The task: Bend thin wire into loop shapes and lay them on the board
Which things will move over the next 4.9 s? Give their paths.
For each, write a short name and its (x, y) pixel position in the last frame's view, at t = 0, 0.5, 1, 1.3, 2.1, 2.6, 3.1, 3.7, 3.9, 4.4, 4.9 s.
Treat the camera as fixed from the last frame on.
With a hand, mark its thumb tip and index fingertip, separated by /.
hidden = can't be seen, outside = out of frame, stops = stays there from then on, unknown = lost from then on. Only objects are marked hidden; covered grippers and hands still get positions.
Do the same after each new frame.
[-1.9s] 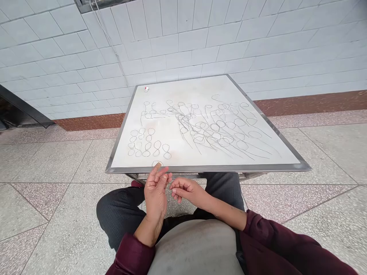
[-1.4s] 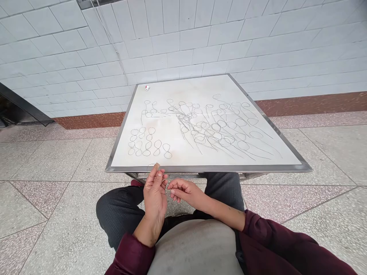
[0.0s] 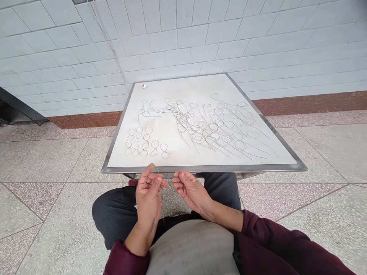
thin wire loop: (163, 178) (167, 181) (171, 187) (172, 188) (166, 188) (170, 187) (170, 187) (166, 187) (165, 187) (168, 189) (169, 189)
left hand: (160, 175)/(153, 165) (164, 181)/(154, 167) (171, 186)/(157, 167) (172, 187)/(159, 166) (162, 185)/(152, 170) (165, 186)/(159, 171) (166, 186)/(159, 172) (161, 185)/(153, 172) (162, 185)/(154, 171) (166, 187)/(158, 171) (170, 188)/(161, 171)
right hand: (180, 172)/(175, 176) (177, 177)/(174, 176) (175, 185)/(173, 188) (175, 186)/(175, 190) (172, 185)/(171, 187) (173, 185)/(174, 188) (173, 183)/(173, 186) (170, 186)/(167, 185) (170, 187)/(167, 186) (169, 190)/(170, 191) (169, 190)/(168, 188)

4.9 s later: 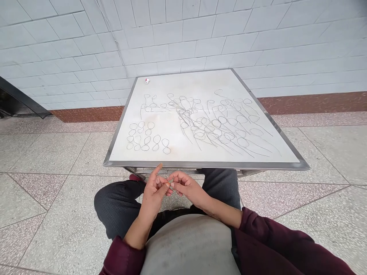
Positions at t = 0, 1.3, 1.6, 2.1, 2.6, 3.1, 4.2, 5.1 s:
left hand: (171, 182)/(162, 165) (166, 182)/(163, 168) (167, 182)/(163, 168) (168, 182)/(167, 172) (170, 182)/(165, 168) (169, 183)/(161, 167) (165, 184)/(161, 171) (169, 184)/(166, 172)
right hand: (170, 183)/(169, 182) (171, 184)/(170, 183) (170, 185)/(169, 185) (169, 186)/(170, 188) (170, 184)/(173, 187) (171, 182)/(173, 185) (171, 189)/(173, 193) (172, 196)/(172, 198)

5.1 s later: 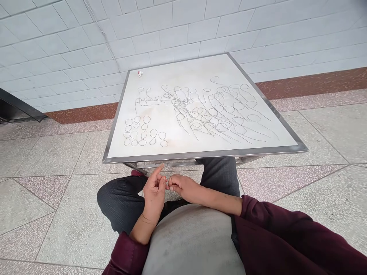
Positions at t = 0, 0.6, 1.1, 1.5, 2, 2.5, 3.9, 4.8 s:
thin wire loop: (167, 182) (170, 179) (169, 179) (168, 178) (170, 170) (166, 122) (153, 121) (153, 121)
left hand: (166, 176)/(163, 165) (173, 181)/(168, 169) (170, 181)/(166, 169) (169, 181)/(165, 168) (165, 178)/(162, 167) (156, 181)/(155, 177) (163, 186)/(162, 182) (169, 185)/(167, 181)
right hand: (171, 187)/(171, 190) (170, 179)/(172, 181) (171, 176)/(170, 180) (170, 176)/(170, 180) (172, 167)/(174, 172) (168, 124)/(169, 126) (161, 121)/(160, 121) (188, 139)/(185, 139)

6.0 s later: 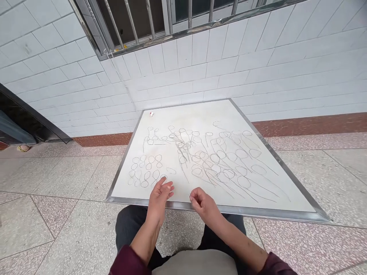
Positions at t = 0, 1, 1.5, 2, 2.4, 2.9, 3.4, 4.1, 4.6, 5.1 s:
thin wire loop: (174, 176) (174, 214) (165, 216) (160, 218) (159, 218) (157, 220) (153, 222) (150, 221) (146, 226) (147, 235)
left hand: (169, 184)/(165, 178) (168, 221)/(176, 220) (155, 220)/(160, 209) (157, 226)/(158, 208) (160, 229)/(158, 207) (150, 220)/(145, 200) (149, 225)/(144, 203) (143, 221)/(139, 203) (142, 221)/(139, 204) (141, 227)/(137, 207)
right hand: (190, 198)/(192, 201) (174, 206)/(171, 200) (167, 210)/(167, 209) (163, 214)/(161, 216) (162, 215)/(159, 216) (162, 217)/(161, 213) (154, 222)/(160, 221) (158, 226)/(153, 223) (154, 242)/(146, 234) (157, 247)/(155, 244)

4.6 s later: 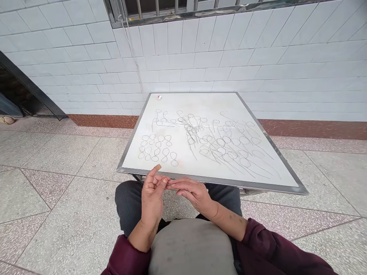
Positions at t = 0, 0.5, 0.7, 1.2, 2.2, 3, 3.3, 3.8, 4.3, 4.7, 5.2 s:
thin wire loop: (169, 183) (173, 187) (174, 187) (177, 188) (172, 187) (175, 185) (175, 185) (175, 185) (172, 188) (172, 191) (169, 193)
left hand: (166, 178)/(160, 167) (167, 180)/(160, 167) (166, 180)/(159, 167) (171, 187)/(165, 169) (172, 190)/(167, 169) (171, 190)/(171, 173) (172, 190)/(173, 174) (171, 187)/(170, 172) (168, 186)/(163, 168) (168, 188)/(163, 170) (165, 188)/(160, 171)
right hand: (177, 194)/(169, 188) (184, 194)/(180, 194) (185, 191)/(181, 191) (181, 184)/(178, 175) (184, 187)/(173, 185) (182, 186)/(178, 186) (181, 185)/(180, 188) (180, 186)/(177, 185) (179, 191)/(174, 189) (179, 195)/(174, 199) (178, 201)/(169, 202)

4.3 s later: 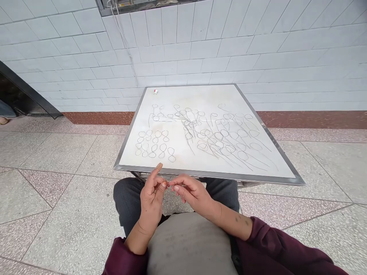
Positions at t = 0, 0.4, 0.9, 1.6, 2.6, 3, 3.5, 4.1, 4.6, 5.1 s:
left hand: (164, 182)/(159, 165) (164, 185)/(159, 167) (161, 185)/(156, 167) (164, 184)/(160, 169) (172, 184)/(164, 170) (172, 183)/(162, 168) (167, 182)/(157, 166) (170, 183)/(159, 167) (175, 188)/(167, 170) (176, 190)/(167, 173)
right hand: (176, 187)/(171, 186) (175, 192)/(171, 196) (174, 197)/(165, 199) (172, 195)/(165, 196) (177, 178)/(177, 182) (174, 181)/(175, 183) (175, 184)/(170, 183) (175, 179)/(175, 183) (175, 177)/(172, 179) (175, 181)/(172, 184)

